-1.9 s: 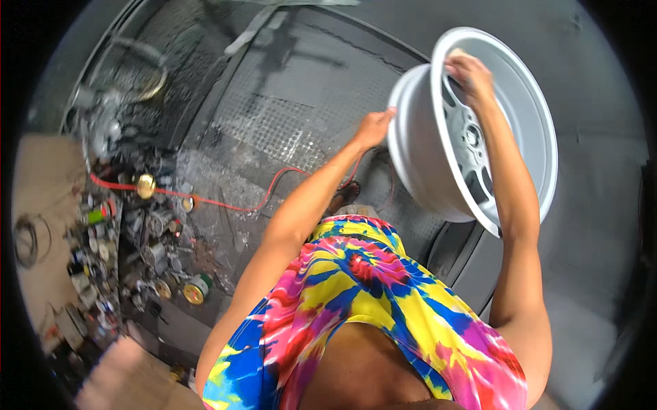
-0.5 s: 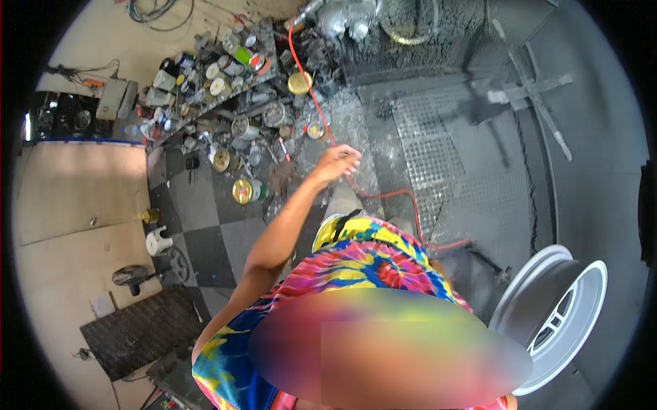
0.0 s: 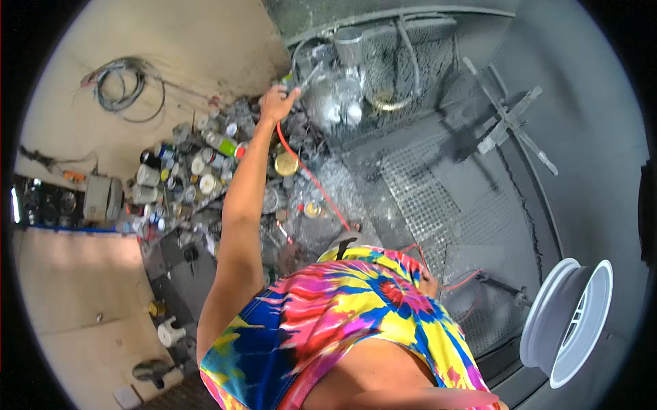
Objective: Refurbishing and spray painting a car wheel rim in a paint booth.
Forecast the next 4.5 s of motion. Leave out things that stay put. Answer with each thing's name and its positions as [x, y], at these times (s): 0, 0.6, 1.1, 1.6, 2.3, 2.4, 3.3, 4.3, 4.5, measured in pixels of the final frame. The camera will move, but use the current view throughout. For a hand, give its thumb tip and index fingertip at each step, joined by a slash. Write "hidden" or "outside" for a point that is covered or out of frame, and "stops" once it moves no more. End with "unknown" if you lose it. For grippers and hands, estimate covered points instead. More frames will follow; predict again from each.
metal paint spray gun with cup: [324, 61] [340, 58] [525, 148] [583, 373] hidden hidden [574, 396] [571, 371] [571, 366]
red air hose: [316, 184] [302, 182] [390, 227] [440, 364] [471, 379] [477, 376] [440, 376] [451, 365] [455, 364]
left hand: [299, 94]/[285, 93] [319, 93]/[310, 99] [480, 196]/[466, 197] [521, 395]/[528, 384] [524, 400]/[532, 395] [543, 374]/[549, 368] [575, 282]/[583, 279] [563, 332]/[557, 322] [565, 325]/[561, 313]
right hand: [417, 273]/[417, 269] [398, 295]/[407, 289] [511, 235]/[524, 229] [580, 365]/[585, 362] unknown

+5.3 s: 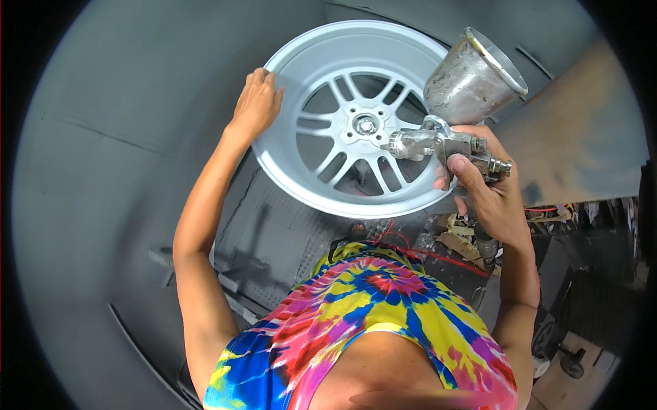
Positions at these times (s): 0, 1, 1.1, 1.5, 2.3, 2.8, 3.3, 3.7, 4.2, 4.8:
silver-grey car wheel rim: [364, 122] [357, 124] [357, 124] [362, 136] [355, 135] [356, 121] stops
metal paint spray gun with cup: [452, 143] [420, 145] [421, 135] [441, 114] [420, 186] [413, 111] [319, 53] [356, 66] [427, 107] [440, 114]
red air hose: [443, 259] [449, 252] [450, 252] [453, 266] [440, 256] [430, 234] [392, 230] [401, 227] [430, 254] [436, 251]
left hand: [285, 89]/[278, 78] [344, 209]/[330, 204] [339, 193]/[316, 198] [384, 144]/[378, 108] [359, 217]/[352, 222] [357, 213]/[350, 207] [428, 164]/[430, 154] [445, 174]/[444, 169] [460, 216]/[460, 210] [256, 101]/[270, 110]
right hand: [452, 156]/[444, 138] [422, 159]/[419, 149] [417, 149]/[415, 142] [432, 121]/[441, 119] [423, 194]/[433, 191] [417, 117]/[420, 116] [323, 37]/[317, 44] [360, 62]/[358, 64] [423, 111]/[427, 114] [431, 115]/[441, 120]

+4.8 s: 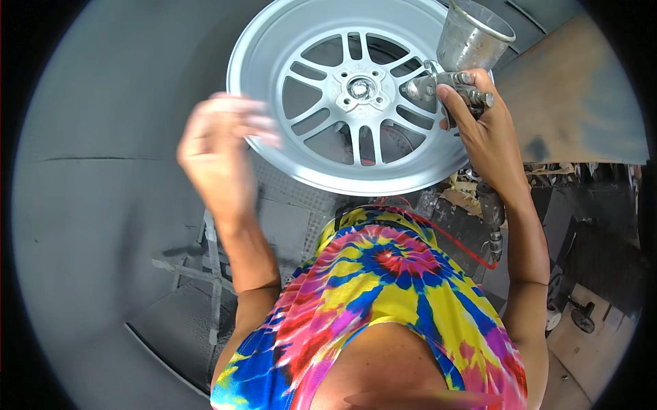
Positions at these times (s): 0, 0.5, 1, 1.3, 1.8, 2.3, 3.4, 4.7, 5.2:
silver-grey car wheel rim: [359, 89] [354, 92] [349, 92] [353, 89] [356, 93] [354, 96] [291, 108] [306, 106] [307, 106]
metal paint spray gun with cup: [452, 86] [448, 95] [460, 103] [448, 93] [437, 95] [432, 95] [397, 128] [418, 102] [434, 70]
red air hose: [455, 240] [461, 244] [462, 249] [462, 247] [462, 247] [458, 243] [437, 240] [457, 241] [458, 235]
left hand: [229, 99]/[249, 105] [260, 116]/[262, 116] [279, 160]/[283, 154] [324, 182]/[339, 179] [277, 164]/[297, 151] [283, 168]/[302, 158] [333, 181]/[325, 182] [303, 201]/[313, 194] [257, 186]/[263, 178]
right hand: [443, 88]/[453, 92] [440, 98]/[449, 100] [452, 108]/[462, 107] [439, 99]/[452, 99] [429, 102]/[442, 104] [424, 101]/[436, 102] [400, 139]/[404, 128] [419, 109]/[427, 105] [431, 76]/[438, 75]

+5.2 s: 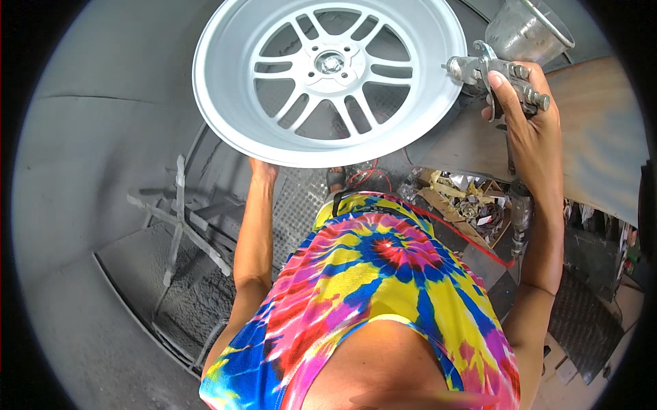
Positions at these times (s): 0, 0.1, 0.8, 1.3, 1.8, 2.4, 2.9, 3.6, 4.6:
metal paint spray gun with cup: [496, 74] [492, 74] [485, 88] [488, 80] [478, 88] [486, 77] [485, 90] [475, 46] [468, 22]
left hand: [256, 130]/[264, 123] [264, 135]/[271, 127] [293, 151]/[312, 145] [297, 148]/[315, 144] [257, 119]/[260, 113] [300, 149]/[316, 145] [262, 126]/[266, 121] unknown
right hand: [493, 77]/[496, 79] [489, 77]/[493, 80] [484, 94]/[489, 94] [490, 83]/[492, 87] [476, 94]/[481, 97] [487, 83]/[488, 86] [485, 95]/[488, 98] [473, 50]/[479, 52] [458, 24]/[467, 26]

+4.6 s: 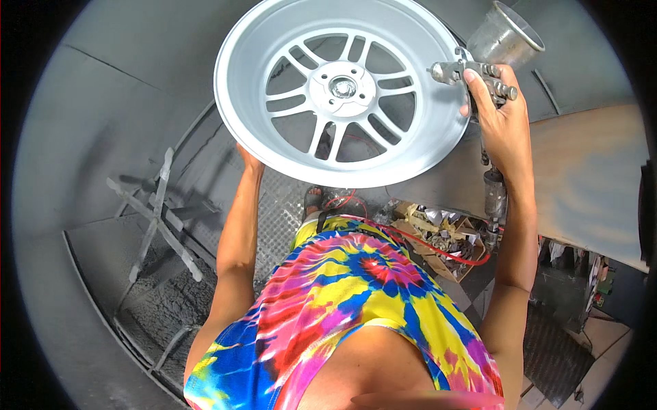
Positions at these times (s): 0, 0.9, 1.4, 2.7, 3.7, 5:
silver-grey car wheel rim: [343, 88] [342, 84] [344, 83] [347, 85] [358, 92] hidden
metal paint spray gun with cup: [474, 73] [483, 65] [474, 68] [483, 69] [474, 73] [451, 108]
left hand: [263, 145]/[266, 142] [247, 140]/[268, 142] [292, 166]/[320, 169] [274, 155]/[301, 160] [264, 126]/[267, 125] unknown
right hand: [466, 75]/[472, 76] [476, 65]/[483, 70] [470, 69]/[474, 76] [478, 70]/[482, 75] [476, 73]/[472, 76] [449, 106]/[444, 104]

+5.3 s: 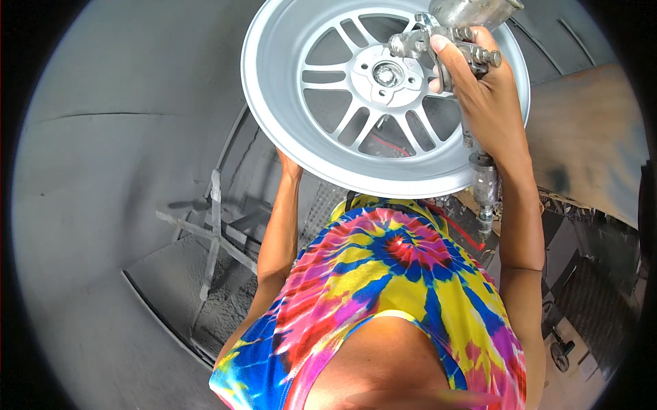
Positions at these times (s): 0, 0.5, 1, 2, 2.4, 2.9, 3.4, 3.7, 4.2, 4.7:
metal paint spray gun with cup: [443, 43] [438, 53] [458, 41] [442, 43] [439, 46] [441, 45] [444, 45] [445, 44] [437, 48] [427, 53]
right hand: [435, 43]/[435, 46] [435, 55]/[438, 59] [449, 43]/[452, 44] [428, 48]/[431, 46] [430, 49]/[432, 47] [431, 49]/[437, 50] [435, 49]/[438, 47] [434, 45]/[436, 44] [429, 51]/[439, 54] [421, 60]/[430, 62]

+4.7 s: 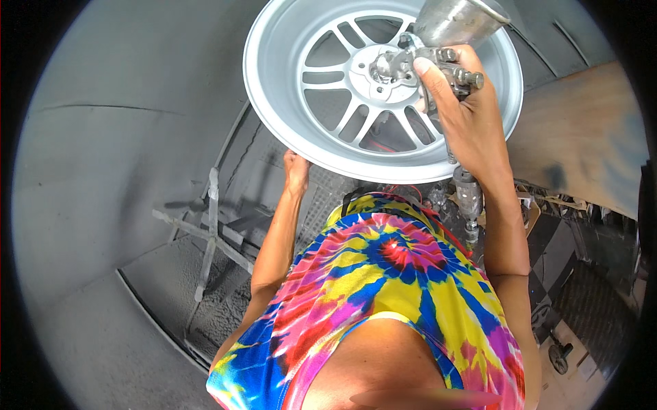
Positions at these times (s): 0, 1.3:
right hand: [421, 67]/[430, 69] [424, 58]/[426, 56]

